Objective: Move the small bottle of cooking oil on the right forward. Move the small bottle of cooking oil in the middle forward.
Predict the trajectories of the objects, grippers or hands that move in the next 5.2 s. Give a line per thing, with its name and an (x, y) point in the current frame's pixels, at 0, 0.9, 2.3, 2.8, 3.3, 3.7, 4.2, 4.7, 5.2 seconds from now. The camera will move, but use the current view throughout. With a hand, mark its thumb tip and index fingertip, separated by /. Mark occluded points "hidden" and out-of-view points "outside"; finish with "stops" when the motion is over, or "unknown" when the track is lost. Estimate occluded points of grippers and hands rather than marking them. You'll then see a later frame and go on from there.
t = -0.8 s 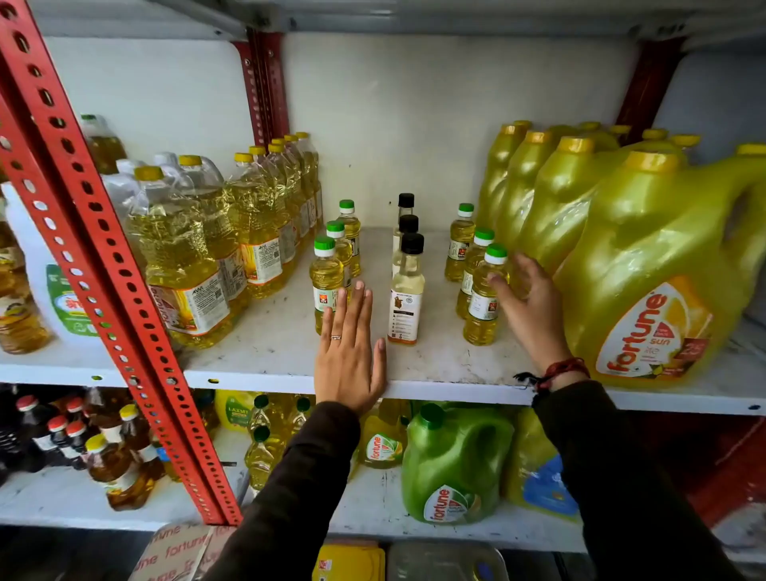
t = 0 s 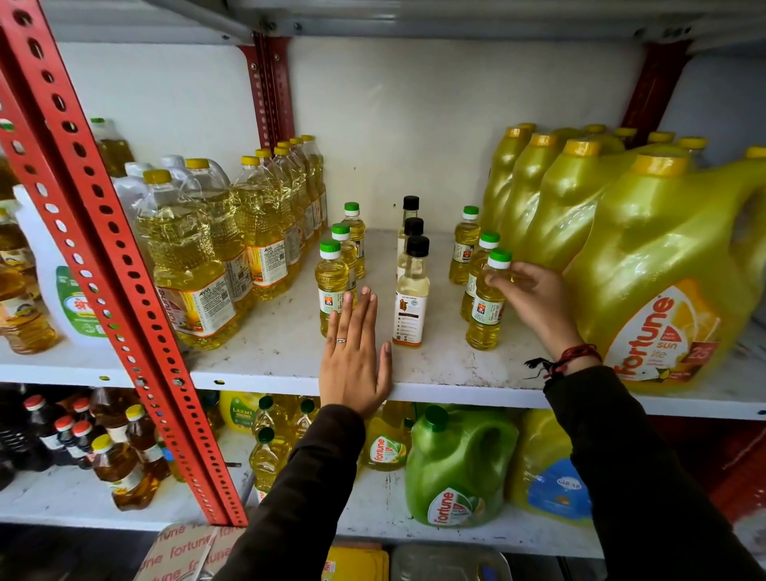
small green-capped oil bottle: (487, 304) (491, 307) (511, 335) (515, 327) stops
small black-capped oil bottle: (412, 298) (412, 298) (412, 298) (412, 298) (408, 299) (409, 300) (412, 313) (414, 324) (416, 323)
right hand: (486, 276)/(493, 265) (482, 284)/(496, 271) (509, 296)/(543, 263) (406, 288)/(423, 263) (390, 286)/(418, 270) (395, 277)/(405, 273) (398, 283)/(409, 283) (400, 294)/(414, 298) (397, 291)/(434, 268)

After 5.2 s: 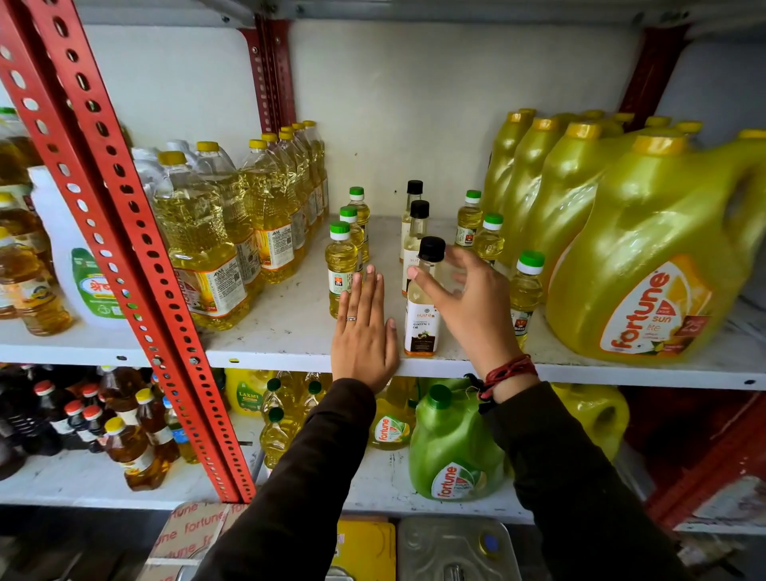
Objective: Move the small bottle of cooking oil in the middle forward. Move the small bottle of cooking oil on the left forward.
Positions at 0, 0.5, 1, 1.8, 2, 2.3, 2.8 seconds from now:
small green-capped oil bottle: (341, 271) (341, 271) (339, 276) (333, 278) (330, 283) (326, 295) (324, 302)
left hand: (390, 317)/(373, 274) (300, 314)/(285, 276) stops
right hand: (409, 268)/(442, 248) (328, 233)/(355, 198) (321, 253)/(339, 244) (315, 258)/(333, 244) (311, 261)/(330, 248) (308, 272)/(332, 257) (302, 279)/(329, 265)

